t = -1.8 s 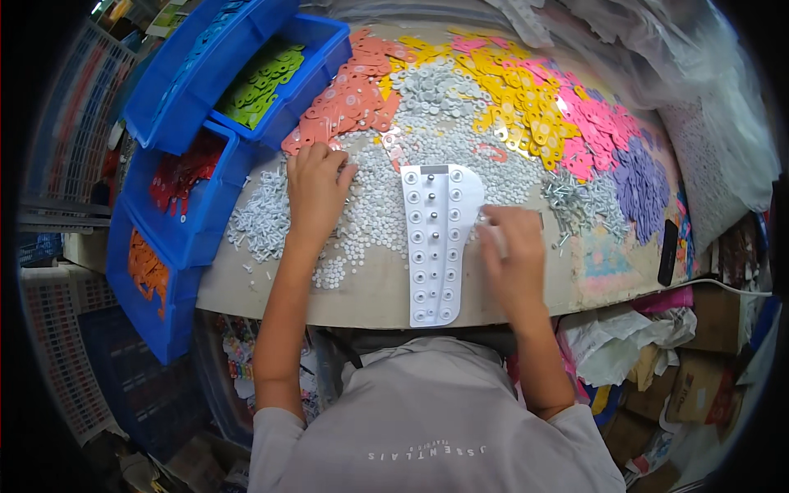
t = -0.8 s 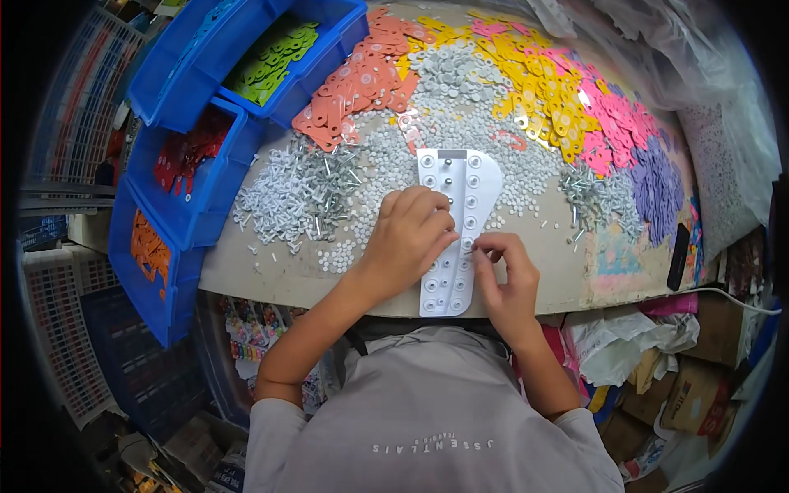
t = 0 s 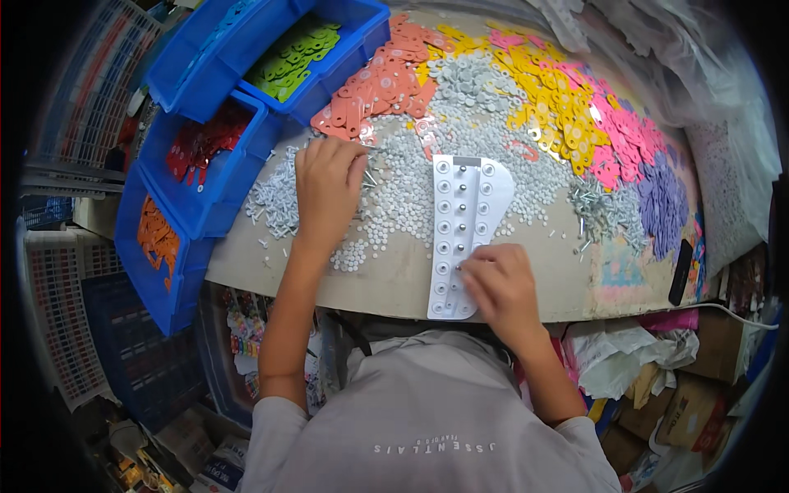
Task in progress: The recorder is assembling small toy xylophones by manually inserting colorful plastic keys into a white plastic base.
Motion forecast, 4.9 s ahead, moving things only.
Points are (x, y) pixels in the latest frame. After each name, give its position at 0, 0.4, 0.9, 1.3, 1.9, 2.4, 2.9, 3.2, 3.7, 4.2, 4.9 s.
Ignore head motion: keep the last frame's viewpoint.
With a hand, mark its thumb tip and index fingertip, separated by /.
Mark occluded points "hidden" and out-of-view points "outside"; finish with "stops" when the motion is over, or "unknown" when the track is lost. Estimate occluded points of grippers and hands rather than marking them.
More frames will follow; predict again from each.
left hand: (369, 165)/(366, 159) (376, 162)/(373, 152) (455, 268)/(454, 255) (458, 283)/(452, 275) (438, 296)/(453, 276) (430, 237)/(433, 221) (456, 100)/(455, 94) (458, 102)/(459, 99) (464, 107)/(463, 105) (465, 101)/(467, 97) (452, 171)/(448, 164)
right hand: (482, 271)/(482, 264) (589, 258)/(587, 249) (586, 244)/(586, 237) (521, 283)/(514, 269) (465, 308)/(465, 303) (486, 288)/(488, 274) (514, 114)/(513, 110) (506, 109)/(507, 105) (504, 163)/(504, 157) (499, 172)/(501, 169) (498, 175)/(498, 171)

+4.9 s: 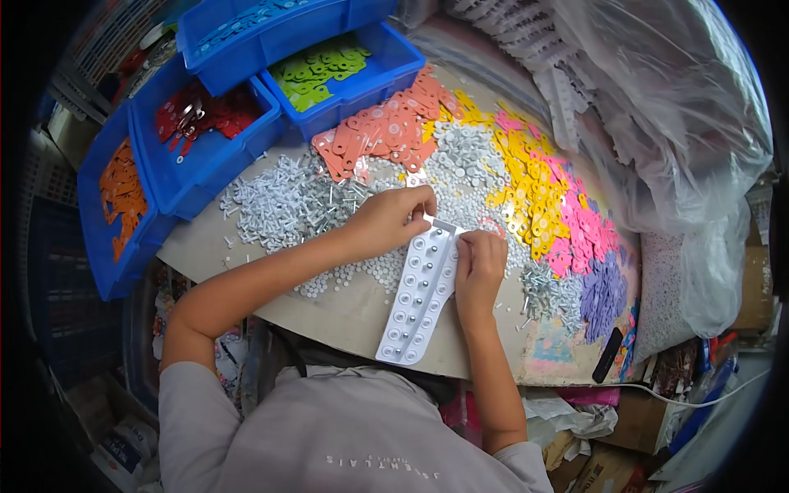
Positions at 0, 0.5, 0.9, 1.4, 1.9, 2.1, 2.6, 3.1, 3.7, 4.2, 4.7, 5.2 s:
left hand: (426, 229)/(425, 221) (432, 188)/(429, 185) (441, 162)/(444, 157) (436, 212)/(440, 204) (421, 246)/(423, 238) (421, 247)/(418, 240) (446, 185)/(447, 181) (447, 160)/(448, 158) (442, 158)/(443, 154) (423, 244)/(424, 237) (416, 268)/(415, 258) (408, 271)/(413, 259)
right hand: (465, 242)/(467, 240) (474, 241)/(476, 238) (489, 197)/(492, 193) (482, 200)/(489, 203) (463, 256)/(468, 255) (460, 256)/(466, 254) (462, 262)/(462, 255) (499, 201)/(502, 195) (490, 202)/(493, 198) (455, 275)/(455, 269) (449, 275)/(453, 269) (448, 277)/(452, 272)

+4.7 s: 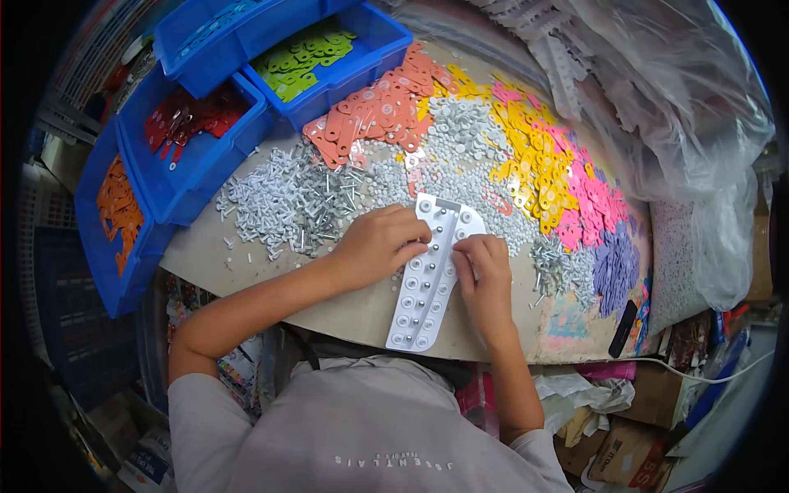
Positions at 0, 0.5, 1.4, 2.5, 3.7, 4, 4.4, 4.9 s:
left hand: (422, 251)/(421, 241) (415, 254)/(419, 242) (431, 177)/(433, 171) (434, 136)/(433, 130) (416, 266)/(414, 259) (432, 139)/(429, 132) (429, 131)/(427, 124) (424, 252)/(425, 245)
right hand: (457, 256)/(461, 250) (456, 257)/(460, 253) (507, 162)/(509, 159) (454, 273)/(457, 268) (450, 276)/(454, 271) (452, 271)/(457, 269) (510, 172)/(514, 170) (505, 160)/(509, 159)

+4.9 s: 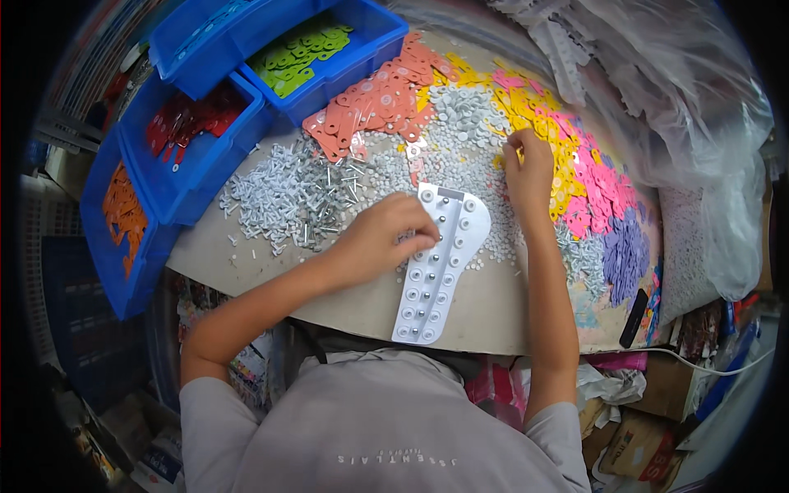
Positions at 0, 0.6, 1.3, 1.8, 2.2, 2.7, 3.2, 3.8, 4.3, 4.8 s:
left hand: (427, 243)/(428, 236) (419, 285)/(415, 275) (412, 287)/(419, 274) (453, 151)/(448, 148) (460, 139)/(452, 133) (439, 195)/(438, 186) (412, 303)/(413, 296) (410, 301)/(411, 292) (440, 154)/(440, 152) (463, 135)/(456, 131)
right hand: (507, 147)/(511, 146) (454, 287)/(457, 282) (450, 287)/(453, 279) (476, 269)/(477, 265) (512, 185)/(514, 183) (510, 143)/(512, 139) (476, 276)/(478, 271) (443, 303)/(446, 297) (514, 184)/(516, 178) (513, 139)/(517, 136)

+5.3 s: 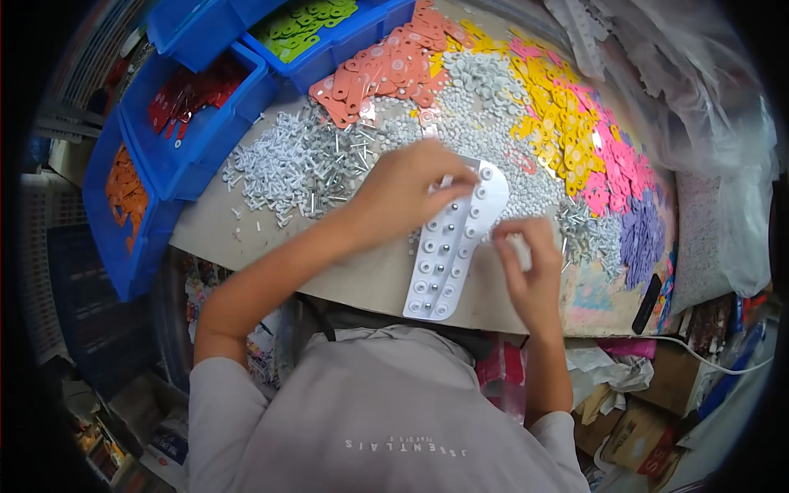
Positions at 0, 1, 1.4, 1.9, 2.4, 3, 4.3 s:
left hand: (464, 192)/(468, 181) (417, 294)/(418, 286) (415, 287)/(413, 284) (436, 145)/(438, 133) (491, 108)/(489, 104) (441, 223)/(441, 213) (387, 248)/(384, 239)
right hand: (502, 237)/(504, 231) (450, 294)/(453, 287) (460, 287)/(462, 283) (508, 100)/(512, 96) (519, 110)/(526, 109) (476, 298)/(480, 292) (520, 234)/(525, 228)

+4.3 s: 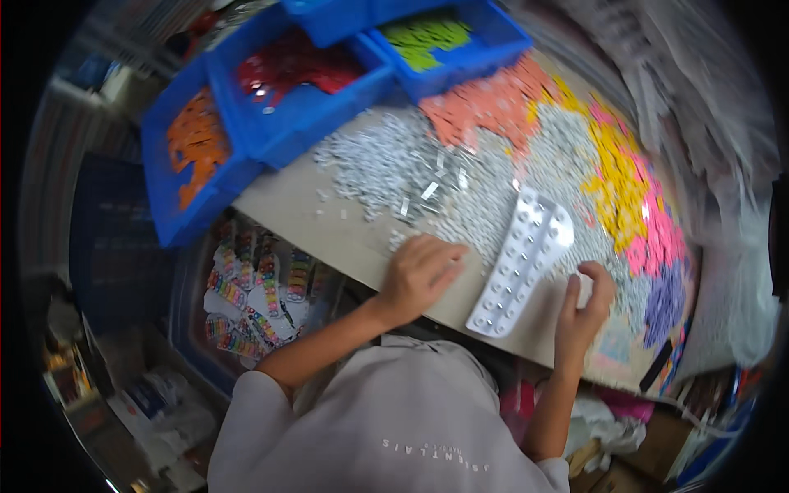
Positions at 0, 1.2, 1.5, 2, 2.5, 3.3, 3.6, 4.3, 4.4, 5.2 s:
orange xylophone key: hidden hidden hidden (190, 155) (319, 203) (473, 200) (509, 195) (522, 209) stops
red xylophone key: hidden hidden hidden (294, 71) (369, 81) (527, 223) stops
left hand: (459, 265)/(461, 256) (206, 170)/(197, 171) (215, 181)/(201, 187) (179, 155)/(184, 166) (280, 203)/(286, 208) (484, 191)/(479, 197) (520, 189)/(513, 188) (533, 201)/(531, 185) (531, 187)/(532, 165) (343, 14)/(339, 17)
right hand: (574, 276)/(579, 271) (346, 77)/(343, 69) (345, 73)/(344, 67) (297, 61)/(305, 60) (370, 68)/(367, 78) (536, 223)/(541, 220) (530, 222)/(554, 202) (528, 223)/(566, 196) (527, 222)/(564, 195) (434, 67)/(446, 56)

